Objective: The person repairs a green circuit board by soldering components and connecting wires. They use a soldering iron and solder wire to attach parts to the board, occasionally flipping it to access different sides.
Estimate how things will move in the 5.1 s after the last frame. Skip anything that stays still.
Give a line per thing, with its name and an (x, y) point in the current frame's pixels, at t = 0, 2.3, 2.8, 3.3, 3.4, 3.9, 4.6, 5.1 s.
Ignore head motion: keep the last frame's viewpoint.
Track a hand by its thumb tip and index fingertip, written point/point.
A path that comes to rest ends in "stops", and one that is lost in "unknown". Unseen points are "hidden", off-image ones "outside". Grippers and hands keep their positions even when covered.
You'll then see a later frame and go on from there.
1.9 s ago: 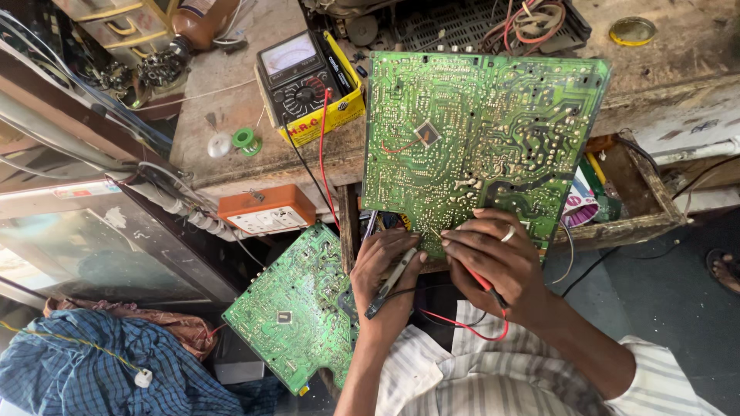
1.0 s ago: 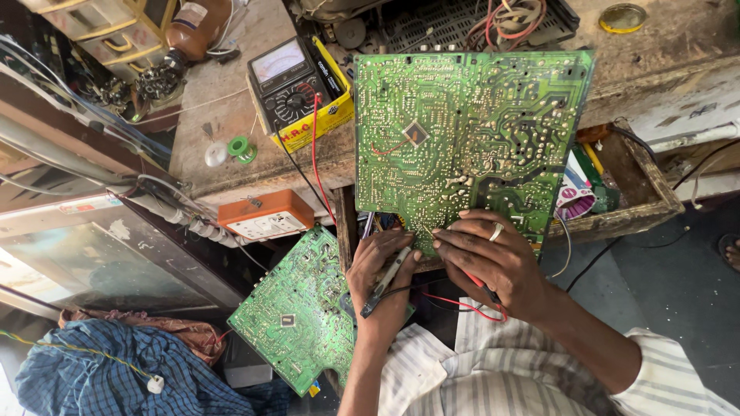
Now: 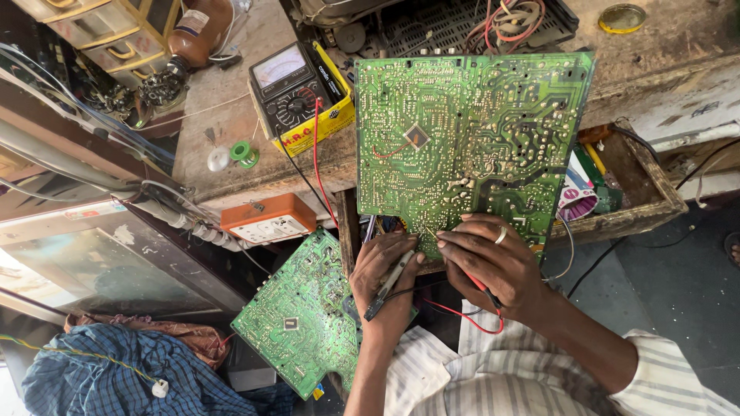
dark green circuit board with heat sink: (298, 315) (298, 315) (298, 315) (298, 315) (298, 315) (298, 315) (262, 353) (288, 302)
red multimeter probe: (479, 284) hidden (535, 327) (532, 316) (532, 317) (494, 311) stops
black multimeter probe with taped handle: (390, 285) hidden (422, 337) (422, 337) (422, 337) (422, 337) hidden hidden
left hand: (422, 256)/(414, 242) (457, 279)/(451, 268) unknown

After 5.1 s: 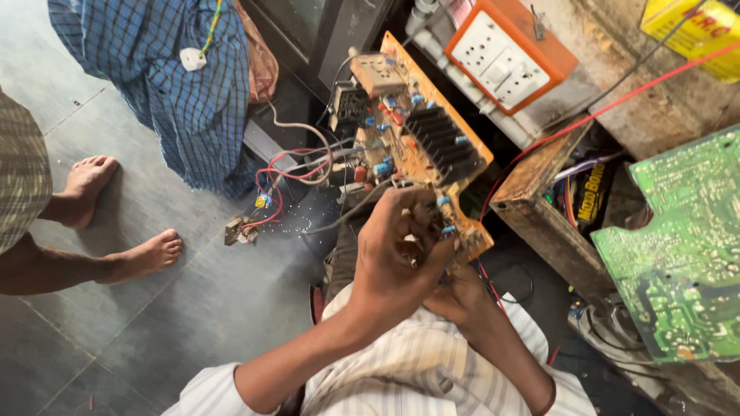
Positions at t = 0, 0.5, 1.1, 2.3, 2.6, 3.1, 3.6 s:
dark green circuit board with heat sink: (419, 144) (423, 148) (436, 145) (408, 153) (378, 170) (387, 210) (393, 216)
left hand: (454, 241)/(436, 201) (452, 242)/(441, 225) (456, 246)/(463, 224) (429, 228)/(429, 217) (374, 259)/(374, 251) (347, 289)/(339, 288) (341, 283)/(328, 291)
right hand: (452, 248)/(418, 226) (459, 245)/(430, 230) (456, 244)/(436, 235) (422, 285)/(412, 243) (418, 277)/(423, 220) (422, 292)/(470, 233) (420, 300)/(468, 241)

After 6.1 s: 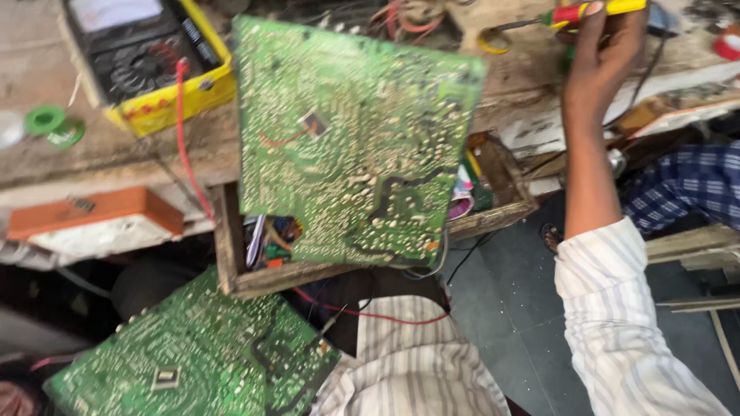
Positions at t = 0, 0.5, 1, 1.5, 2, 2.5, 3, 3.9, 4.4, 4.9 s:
dark green circuit board with heat sink: hidden (249, 343) (251, 340) (250, 334) (255, 323) (246, 325) (253, 323) (253, 326) (253, 320) (253, 320)
yellow and red soldering iron: (578, 13) (544, 160) (500, 351) (355, 330) (353, 323) (357, 319) (354, 325) (341, 329) (314, 330) (269, 321)

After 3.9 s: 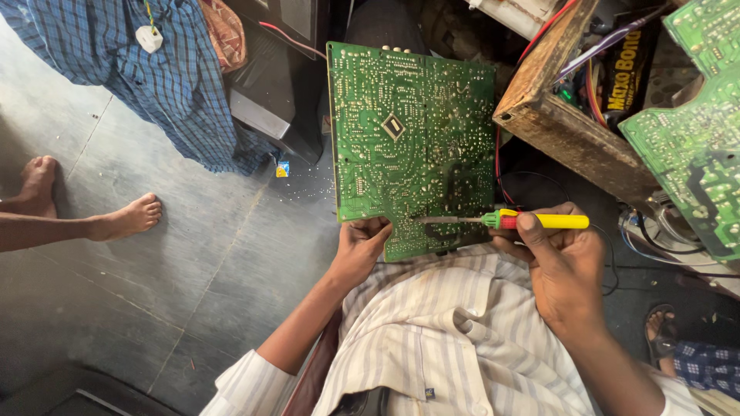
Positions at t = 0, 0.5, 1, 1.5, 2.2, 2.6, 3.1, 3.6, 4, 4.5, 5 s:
dark green circuit board with heat sink: (414, 148) (417, 144) (420, 144) (419, 143) (422, 143) (419, 141) (414, 147) (409, 151) (402, 157) stops
yellow and red soldering iron: (509, 221) (517, 202) (496, 159) (464, 142) (469, 137) (422, 173) (466, 135) (456, 137) (449, 140) (452, 143) (483, 219)
left hand: (391, 224)/(381, 235) (397, 223)/(381, 239) (403, 222)/(406, 224) (405, 224)/(406, 211) (406, 225)/(408, 214) (401, 225)/(398, 229) (390, 227)/(385, 229) (385, 226)/(372, 236) (378, 232)/(360, 235) (375, 233)/(361, 243) (376, 232)/(360, 245)
right hand: (528, 218)/(530, 224) (526, 200)/(558, 178) (503, 148)/(550, 96) (465, 119)/(502, 51) (477, 120)/(504, 66) (422, 147)/(419, 86) (474, 118)/(497, 68) (465, 121)/(488, 65) (452, 121)/(474, 71) (455, 131)/(479, 76) (492, 229)/(535, 192)

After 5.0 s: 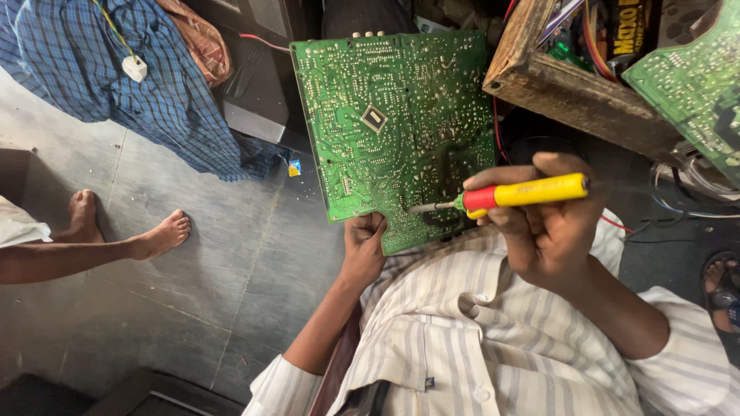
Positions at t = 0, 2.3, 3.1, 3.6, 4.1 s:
dark green circuit board with heat sink: (397, 139) (411, 133) stops
yellow and red soldering iron: (486, 199) outside hidden hidden hidden
right hand: (497, 207)/(538, 163) outside unknown

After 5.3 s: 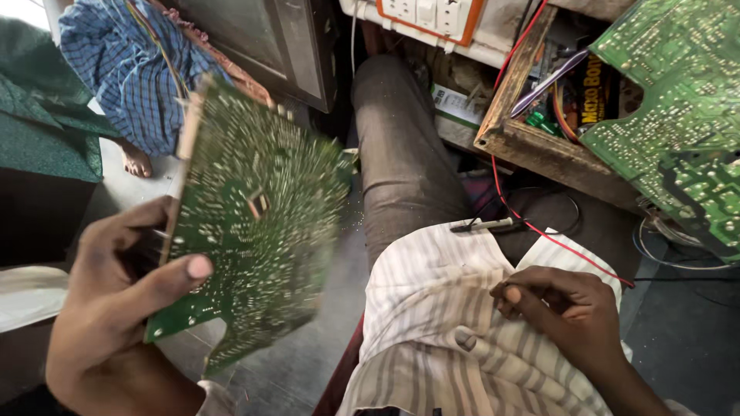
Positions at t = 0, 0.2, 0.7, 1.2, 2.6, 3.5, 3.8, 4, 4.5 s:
dark green circuit board with heat sink: (254, 220) (278, 259) (346, 237) hidden hidden hidden hidden hidden hidden
tiny electronic component: (499, 295) (496, 296) (477, 286) (473, 281) (473, 259) (473, 257) (460, 255) (461, 259) (445, 242)
left hand: (208, 263)/(217, 219) (266, 275)/(260, 262) (355, 240)/(356, 219) (378, 206)/(376, 197) (457, 268)/(466, 252) (460, 261)/(463, 258) (442, 256)/(443, 254) (445, 259)/(446, 258) (437, 234)/(441, 235)
right hand: (513, 292)/(503, 288) (513, 294)/(503, 289) (485, 292)/(478, 291) (480, 288)/(473, 287) (485, 270)/(479, 271) (483, 268)/(484, 263) (481, 270)/(482, 267) (476, 268)/(477, 274) (591, 281)/(529, 203)

